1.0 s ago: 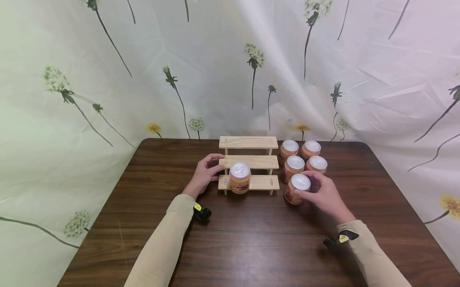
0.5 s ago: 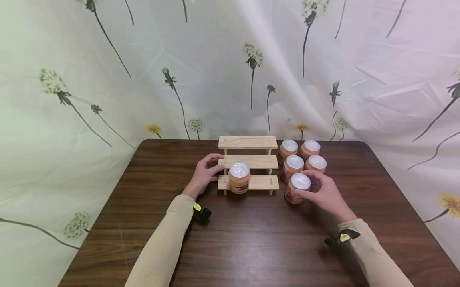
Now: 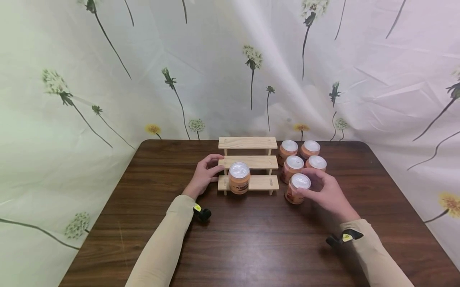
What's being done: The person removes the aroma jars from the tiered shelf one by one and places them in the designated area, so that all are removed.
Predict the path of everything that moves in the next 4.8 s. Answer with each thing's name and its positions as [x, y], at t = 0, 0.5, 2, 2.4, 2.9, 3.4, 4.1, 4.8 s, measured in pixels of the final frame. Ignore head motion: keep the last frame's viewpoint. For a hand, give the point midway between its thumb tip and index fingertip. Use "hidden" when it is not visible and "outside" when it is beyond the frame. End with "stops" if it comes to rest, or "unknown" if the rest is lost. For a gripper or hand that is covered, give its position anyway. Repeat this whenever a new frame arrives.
orange aroma jar with silver lid: [239, 179] [239, 179] [239, 178] [240, 178] [245, 180] [258, 179] [298, 173] [325, 175]
right hand: [289, 180] [283, 171] [226, 172] [226, 173] [231, 174] [246, 172] [287, 165] [314, 168]

